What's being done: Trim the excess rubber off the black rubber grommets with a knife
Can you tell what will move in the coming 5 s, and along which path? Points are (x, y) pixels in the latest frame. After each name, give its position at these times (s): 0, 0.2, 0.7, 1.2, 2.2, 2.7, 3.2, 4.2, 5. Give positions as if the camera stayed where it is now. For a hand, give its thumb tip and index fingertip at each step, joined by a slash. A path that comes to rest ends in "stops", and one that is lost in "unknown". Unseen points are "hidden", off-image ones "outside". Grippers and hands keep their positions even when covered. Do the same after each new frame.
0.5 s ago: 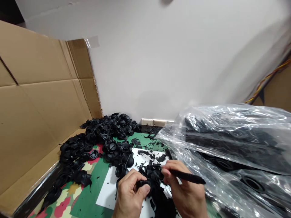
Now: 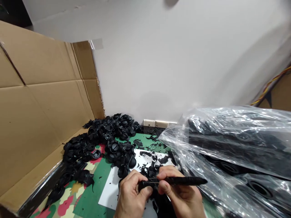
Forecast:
black-handled trimming knife: (181, 180) (176, 185) (166, 206) (184, 169) (165, 175) (242, 175) (195, 194) (187, 188) (193, 188)
black rubber grommet: (144, 185) (144, 186) (145, 188) (145, 183) (147, 184) (214, 164) hidden hidden hidden
black rubber grommet: hidden hidden hidden hidden hidden hidden (170, 201) (162, 195) (153, 194)
left hand: (149, 186)/(149, 188) (152, 187)/(150, 189) (151, 187)/(150, 190) (147, 187)/(147, 182) (147, 168)/(147, 186) (145, 167)/(142, 179) (176, 212)/(179, 191) (158, 198)/(157, 190) (155, 193)/(159, 194)
right hand: (162, 180)/(160, 179) (159, 185)/(156, 185) (159, 187)/(153, 192) (168, 169)/(166, 172) (153, 182)/(159, 190) (215, 169)/(218, 178) (178, 200)/(185, 209) (170, 195)/(180, 208) (179, 188)/(172, 189)

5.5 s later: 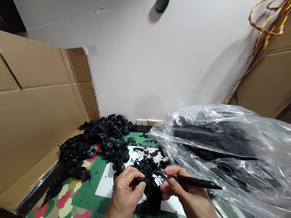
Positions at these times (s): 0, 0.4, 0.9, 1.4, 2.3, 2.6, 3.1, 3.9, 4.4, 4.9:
black-handled trimming knife: (192, 181) (185, 184) (178, 186) (196, 179) (165, 178) (152, 184) (163, 170) (165, 179) (168, 176) (163, 176)
black rubber grommet: (141, 182) (143, 182) (142, 183) (142, 186) (143, 184) (141, 185) (140, 184) (145, 181) (149, 180) (147, 180)
left hand: (142, 182)/(146, 180) (143, 183)/(148, 180) (142, 185)/(148, 182) (142, 188)/(146, 186) (141, 182)/(146, 184) (143, 183)/(146, 190) (140, 185)/(145, 185) (144, 183)/(145, 177) (149, 178)/(146, 173) (148, 177)/(147, 177)
right hand: (168, 173)/(165, 175) (161, 183)/(160, 180) (157, 184)/(156, 183) (170, 170)/(168, 170) (155, 181)/(151, 185) (154, 183)/(151, 192) (162, 175)/(160, 178) (152, 181)/(152, 188) (153, 177)/(159, 193) (150, 179)/(154, 189)

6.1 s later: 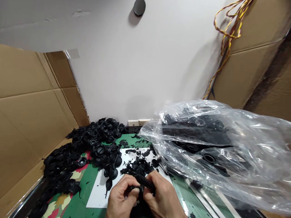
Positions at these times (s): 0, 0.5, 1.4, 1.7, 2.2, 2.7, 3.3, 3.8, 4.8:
black-handled trimming knife: (145, 183) (156, 175) (155, 180) (153, 183) (142, 191) (148, 188) (161, 182) (150, 184) (175, 172)
black rubber grommet: (137, 190) (138, 188) (139, 188) (138, 189) (138, 197) (143, 198) (141, 193) (139, 193) (136, 194)
left hand: (139, 186)/(139, 189) (138, 184)/(138, 177) (139, 186)/(137, 181) (140, 186)/(138, 183) (139, 186)/(141, 191) (144, 186)/(149, 195) (137, 192)/(141, 190) (140, 189)/(143, 191) (137, 184)/(137, 186)
right hand: (150, 187)/(147, 190) (139, 182)/(143, 178) (142, 185)/(139, 188) (143, 186)/(139, 190) (150, 192)/(142, 196) (153, 194)/(152, 197) (147, 183)/(151, 194) (146, 192)/(147, 201) (165, 167)/(156, 171)

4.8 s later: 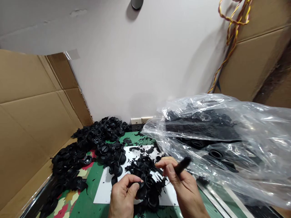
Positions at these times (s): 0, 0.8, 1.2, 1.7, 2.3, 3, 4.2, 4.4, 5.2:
black-handled trimming knife: (179, 168) (173, 181) (173, 184) (182, 186) (178, 170) (175, 184) (194, 180) (181, 172) (226, 155)
black rubber grommet: (140, 190) (143, 191) (143, 191) (147, 199) (144, 194) (144, 193) (147, 197) (145, 194) (216, 152)
left hand: (141, 180)/(141, 182) (142, 182)/(142, 185) (142, 182)/(143, 185) (146, 188)/(146, 191) (143, 184)/(143, 184) (142, 184)/(143, 185) (145, 188)/(146, 189) (144, 186)/(145, 187) (137, 169)/(137, 166)
right hand: (169, 163)/(159, 168) (151, 181)/(150, 184) (150, 182)/(150, 183) (160, 176)/(156, 181) (163, 170)/(161, 181) (152, 182)/(152, 184) (165, 171)/(163, 174) (167, 171)/(163, 176) (220, 155)/(209, 148)

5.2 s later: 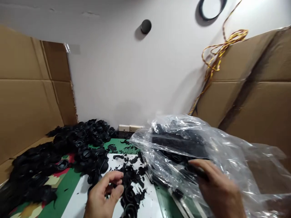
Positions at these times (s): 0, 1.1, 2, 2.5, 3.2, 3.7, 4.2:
black-handled trimming knife: (199, 172) hidden (156, 188) (160, 174) (132, 183) (142, 167) (127, 187)
black rubber grommet: hidden (125, 185) (122, 191) (117, 193) (119, 192) (117, 187) (117, 193)
left hand: (120, 181)/(120, 177) (121, 178)/(119, 189) (124, 191)/(123, 195) (118, 191)/(114, 201) (121, 193)/(125, 200) (120, 188)/(113, 174) (123, 188)/(120, 191)

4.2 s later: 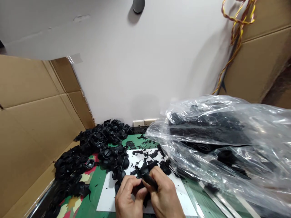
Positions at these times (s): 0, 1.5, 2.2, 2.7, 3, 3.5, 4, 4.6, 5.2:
black-handled trimming knife: (150, 181) (162, 160) (156, 164) (159, 157) (161, 157) (155, 165) (156, 160) (156, 164) (150, 175)
black rubber grommet: (140, 187) (136, 191) (140, 168) (131, 178) (130, 178) (132, 181) (134, 183) (136, 184) (140, 180)
left hand: (146, 182)/(144, 185) (133, 186)/(133, 184) (143, 166)/(136, 162) (130, 176)/(131, 171) (127, 174)/(132, 170) (126, 173)/(132, 171) (128, 175)/(133, 174) (129, 175)/(134, 175) (134, 176)/(139, 174)
right hand: (149, 180)/(151, 192) (161, 157)/(162, 162) (147, 163)/(150, 171) (155, 156)/(153, 159) (153, 158)/(151, 158) (146, 166)/(146, 173) (150, 161)/(147, 170) (145, 168)/(146, 174) (141, 176)/(141, 182)

